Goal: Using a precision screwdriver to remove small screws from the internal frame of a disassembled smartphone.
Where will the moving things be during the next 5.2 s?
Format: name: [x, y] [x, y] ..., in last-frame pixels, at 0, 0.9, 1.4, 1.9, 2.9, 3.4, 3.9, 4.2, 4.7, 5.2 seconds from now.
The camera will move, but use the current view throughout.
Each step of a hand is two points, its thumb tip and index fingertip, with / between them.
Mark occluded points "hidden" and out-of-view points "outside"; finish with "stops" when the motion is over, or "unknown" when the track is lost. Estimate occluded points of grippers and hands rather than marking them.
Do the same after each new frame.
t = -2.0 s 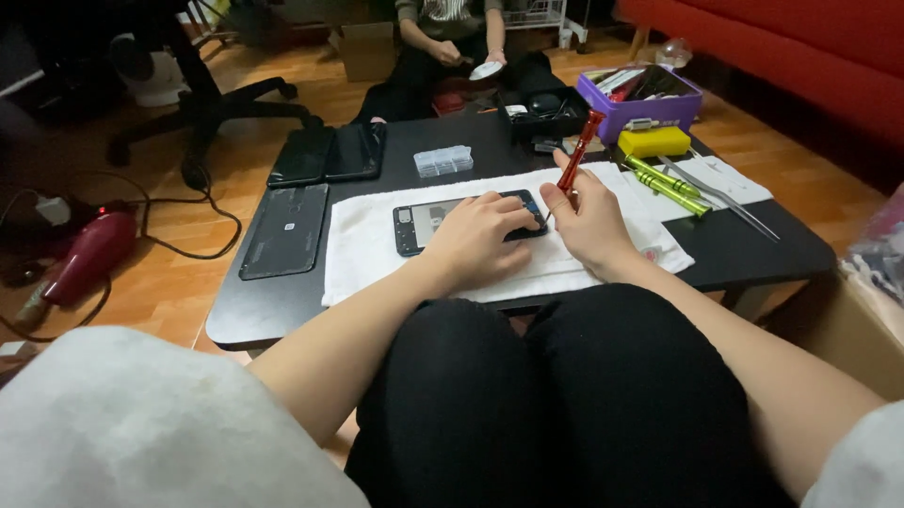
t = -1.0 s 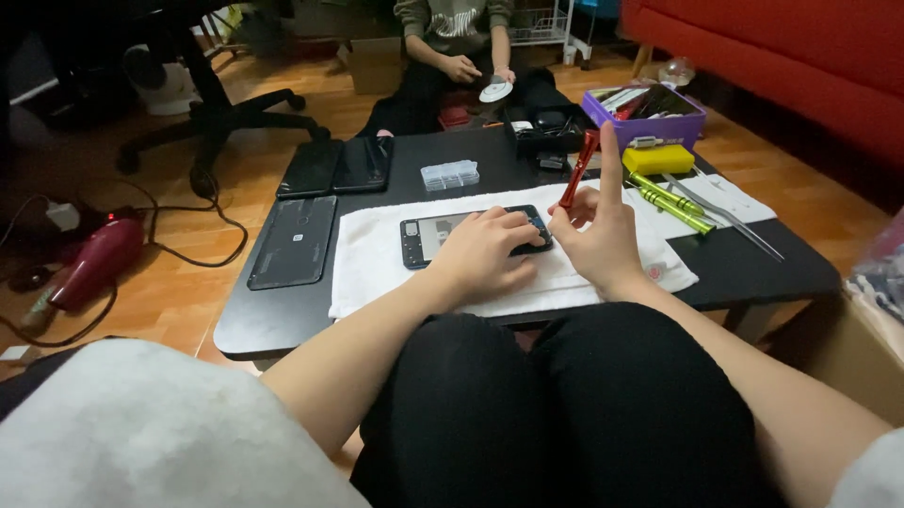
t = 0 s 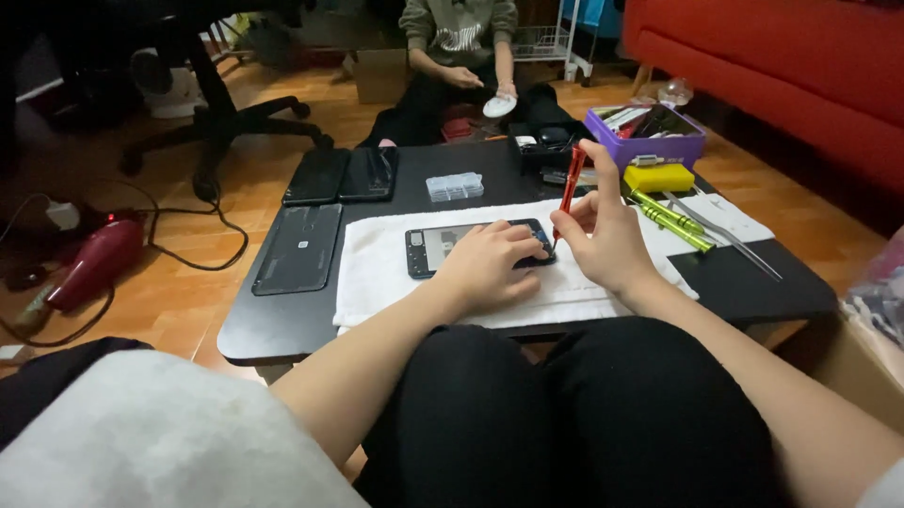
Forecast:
red precision screwdriver: [569, 190] [576, 198] [579, 199] [571, 199] [579, 198] [582, 200] [583, 202] [581, 198] [588, 202] [588, 205]
right hand: [556, 215]/[585, 143] [560, 227]/[597, 156] [556, 219]/[601, 158] [558, 225]/[588, 154] [557, 228]/[602, 155] [557, 226]/[609, 156] [557, 229]/[611, 158] [556, 229]/[604, 156] [559, 226]/[619, 159] [568, 232]/[624, 161]

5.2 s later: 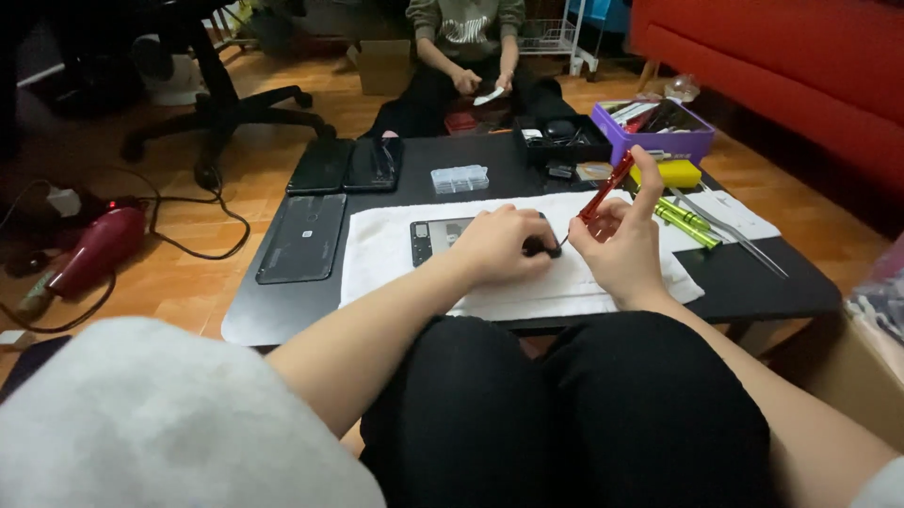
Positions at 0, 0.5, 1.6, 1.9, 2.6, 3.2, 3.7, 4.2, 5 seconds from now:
left hand: [542, 261]/[546, 251] [535, 242]/[555, 250] [547, 236]/[549, 243] [549, 235]/[557, 246] [542, 225]/[555, 253] [567, 256]/[547, 252] [562, 251]/[546, 252] [559, 245]/[554, 254] [560, 241]/[555, 253]

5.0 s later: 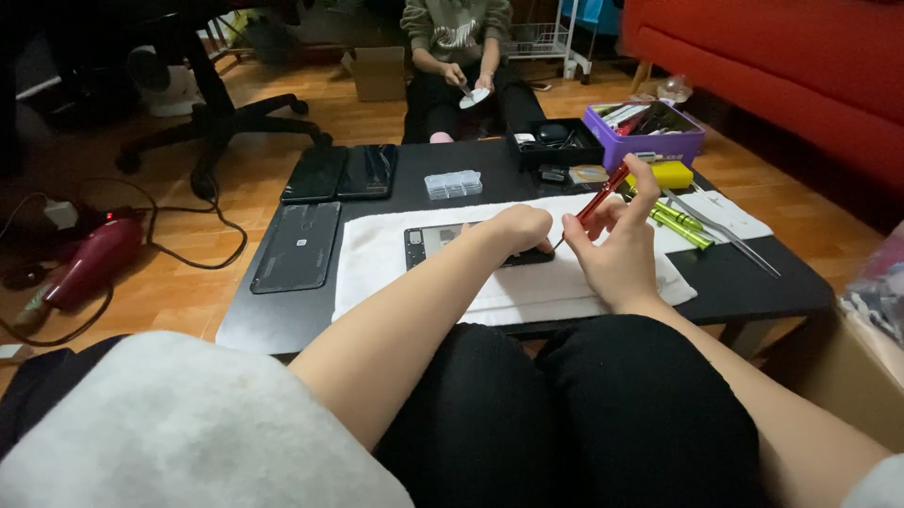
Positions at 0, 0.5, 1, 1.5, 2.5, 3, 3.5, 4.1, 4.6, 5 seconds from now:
left hand: [552, 241]/[548, 254] [549, 239]/[547, 251] [542, 219]/[556, 251] [540, 216]/[552, 256] [541, 215]/[557, 249] [541, 210]/[553, 247] stops

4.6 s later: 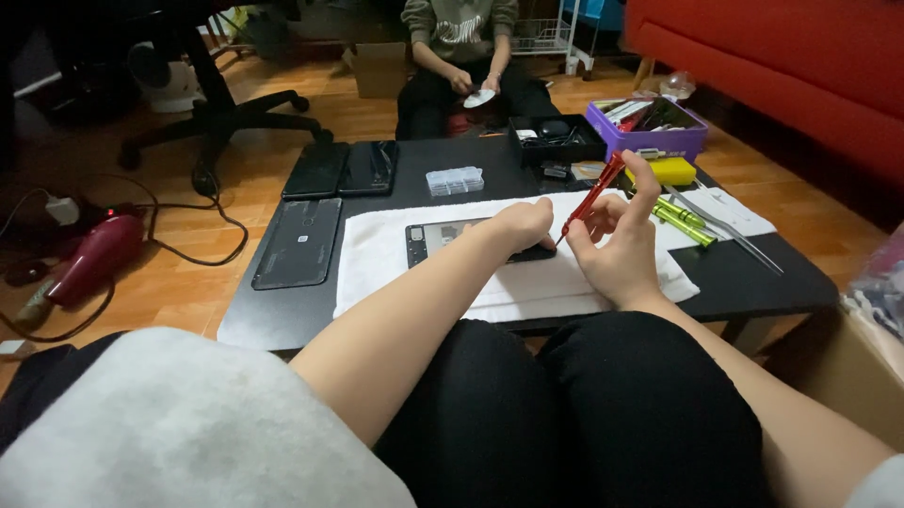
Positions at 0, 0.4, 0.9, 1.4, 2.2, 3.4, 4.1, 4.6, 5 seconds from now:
red precision screwdriver: [593, 195] [593, 194] [593, 193] [595, 193] [595, 203] [630, 204] [619, 199] [586, 190] [591, 187]
left hand: [542, 200]/[551, 240] [542, 202]/[553, 241] [542, 205]/[548, 239] [544, 202]/[547, 239] [541, 205]/[548, 240] [539, 260]/[554, 259] [431, 199]/[436, 197] [385, 178]/[392, 171] [389, 174]/[393, 169]
right hand: [571, 220]/[626, 157] [571, 220]/[628, 156] [570, 219]/[630, 154] [569, 219]/[632, 152] [570, 220]/[626, 154] [616, 213]/[687, 155] [601, 211]/[670, 159] [569, 200]/[626, 157] [565, 195]/[610, 160]

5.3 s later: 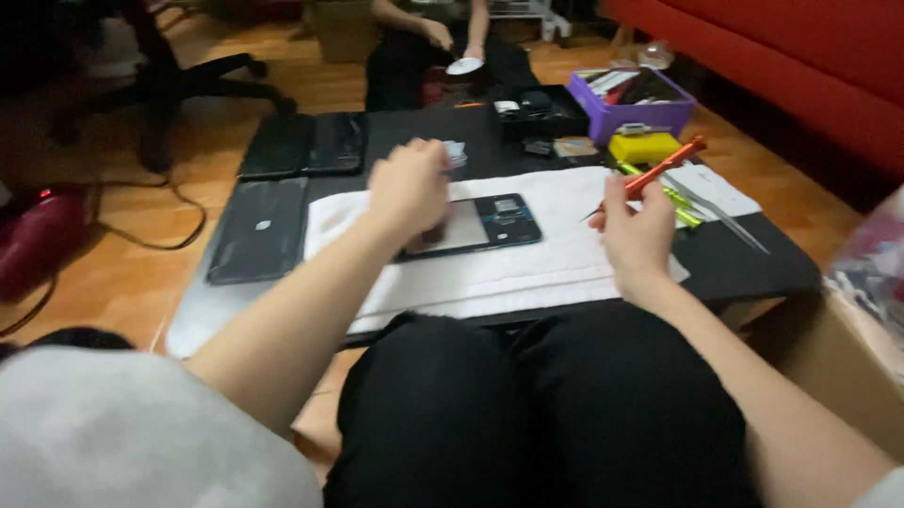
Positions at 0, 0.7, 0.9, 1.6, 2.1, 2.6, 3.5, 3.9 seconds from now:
red precision screwdriver: [643, 181] [609, 175] [607, 172] [598, 175] [582, 173] [601, 178] [577, 176] [576, 176]
left hand: [439, 185]/[440, 170] [513, 226]/[501, 194] [515, 226]/[502, 205] [519, 226]/[505, 208] stops
right hand: [615, 176]/[613, 185] [589, 171]/[576, 195] [584, 173]/[575, 200] [574, 178]/[569, 201] [553, 186]/[565, 205] [572, 180]/[562, 212] [544, 204]/[566, 228] [545, 216]/[551, 224]

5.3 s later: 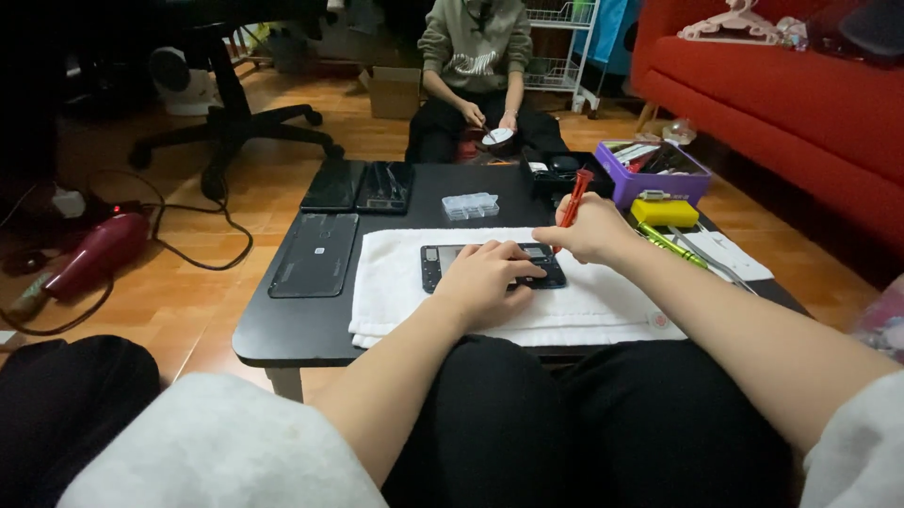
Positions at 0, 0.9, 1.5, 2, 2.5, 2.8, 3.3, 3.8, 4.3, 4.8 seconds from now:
right hand: [543, 239]/[564, 236] [549, 222]/[573, 244] [549, 229]/[563, 246] [560, 234]/[563, 241] [546, 218]/[553, 240] [570, 226]/[567, 241] [555, 242]/[559, 245] [559, 215]/[558, 237] [562, 229]/[569, 239] [558, 228]/[562, 238]

